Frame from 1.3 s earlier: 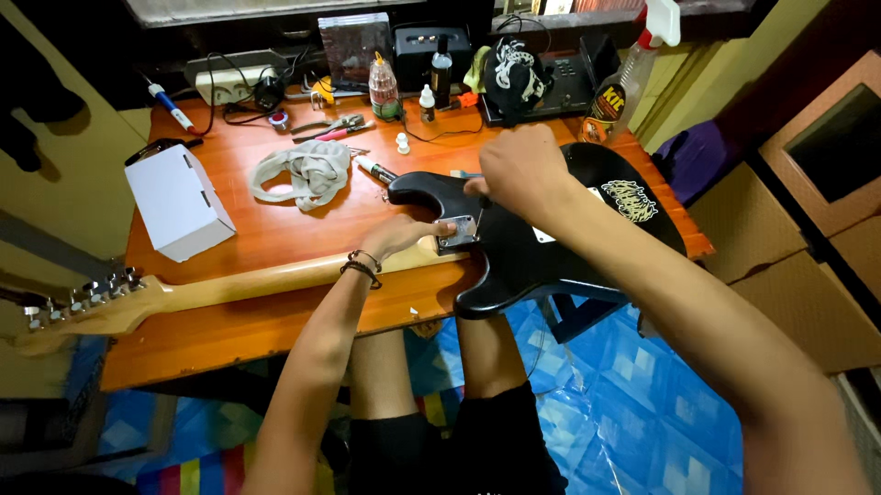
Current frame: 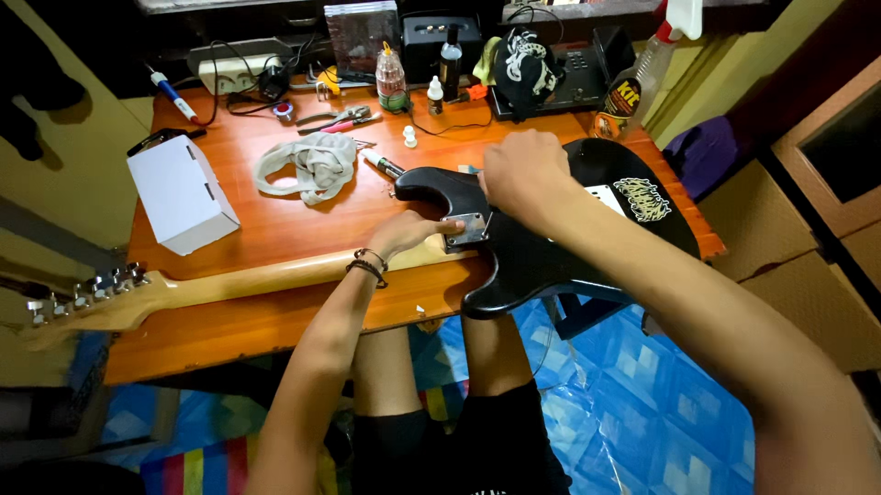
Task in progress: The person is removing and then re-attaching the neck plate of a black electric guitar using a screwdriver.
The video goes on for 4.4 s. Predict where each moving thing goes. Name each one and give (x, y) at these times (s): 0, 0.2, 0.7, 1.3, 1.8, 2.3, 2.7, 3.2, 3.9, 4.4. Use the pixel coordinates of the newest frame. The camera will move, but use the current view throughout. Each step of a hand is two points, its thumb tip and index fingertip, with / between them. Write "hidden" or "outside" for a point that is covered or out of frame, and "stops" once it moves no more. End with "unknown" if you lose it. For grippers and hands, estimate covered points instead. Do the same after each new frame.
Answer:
right hand: (491, 178)/(509, 171) (503, 211)/(503, 170) (506, 169)/(521, 171) (495, 176)/(507, 183) (496, 200)/(499, 178) (505, 214)/(496, 176) (488, 195)/(510, 190) (501, 213)/(504, 206) (512, 211)/(499, 196) (496, 214)/(509, 213)

